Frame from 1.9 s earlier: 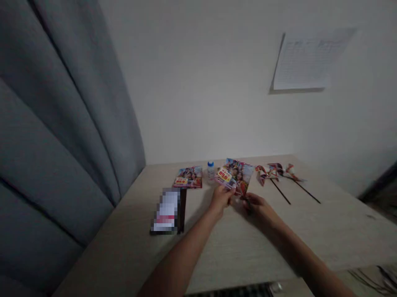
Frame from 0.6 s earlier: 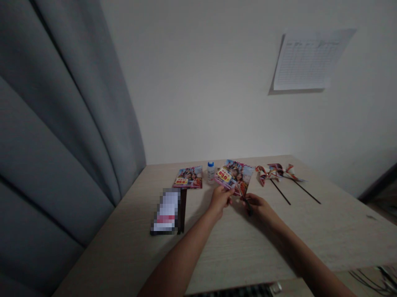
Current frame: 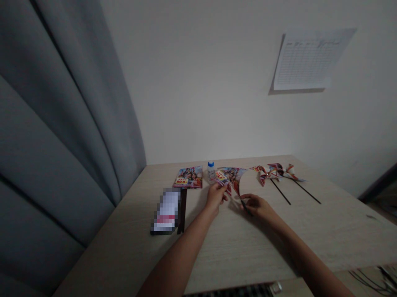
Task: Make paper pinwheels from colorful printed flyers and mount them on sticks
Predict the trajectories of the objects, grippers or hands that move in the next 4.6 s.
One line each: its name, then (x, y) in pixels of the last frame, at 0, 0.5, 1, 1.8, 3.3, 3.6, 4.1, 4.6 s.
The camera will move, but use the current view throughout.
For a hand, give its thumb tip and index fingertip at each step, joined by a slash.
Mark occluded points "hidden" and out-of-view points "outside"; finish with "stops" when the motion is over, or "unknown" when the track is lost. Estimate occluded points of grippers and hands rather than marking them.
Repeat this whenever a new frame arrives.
colorful square flyer: (231, 179) (227, 179) (227, 185) (227, 189) (236, 177) (235, 178) (233, 176) (229, 173)
black-handled scissors: (243, 203) (242, 205) (253, 187) (241, 184) (252, 178) (250, 179) (249, 181) (248, 190)
left hand: (229, 184)/(228, 187) (225, 185)/(223, 188) (223, 190)/(218, 193) (221, 194)/(215, 196) (236, 192)/(234, 194) (234, 191)/(232, 191) (234, 192)/(230, 192) (231, 187)/(227, 188)
right hand: (241, 207)/(240, 200) (249, 215)/(242, 210) (252, 194)/(252, 187) (244, 191)/(242, 184) (249, 184)/(250, 179) (247, 185)/(249, 179) (246, 185)/(247, 182) (246, 193)/(245, 194)

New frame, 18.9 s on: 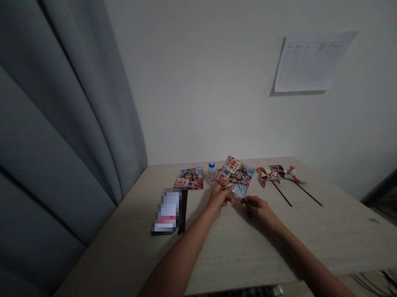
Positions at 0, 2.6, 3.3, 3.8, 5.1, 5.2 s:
colorful square flyer: (235, 175) (225, 176) (226, 178) (233, 178) (231, 175) (231, 173)
black-handled scissors: (244, 199) (243, 203) (247, 187) (248, 179) (245, 179) (245, 179)
left hand: (234, 187)/(231, 187) (222, 182)/(219, 183) (219, 181)/(216, 184) (219, 179)/(218, 183) (231, 187)/(230, 187) (231, 187)/(229, 187)

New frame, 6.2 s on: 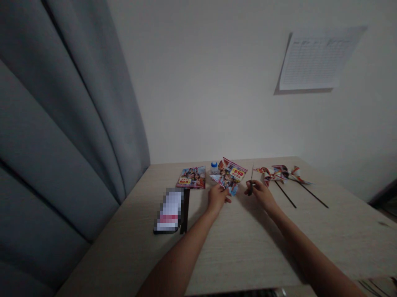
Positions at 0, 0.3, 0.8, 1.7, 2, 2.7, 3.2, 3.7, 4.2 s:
black-handled scissors: (251, 182) (249, 194) (249, 198) (245, 203) stops
right hand: (246, 184)/(245, 187) (245, 197)/(244, 198) (247, 200)/(246, 205) (243, 208)/(244, 212) (243, 208)/(246, 215) (246, 211)/(248, 216) stops

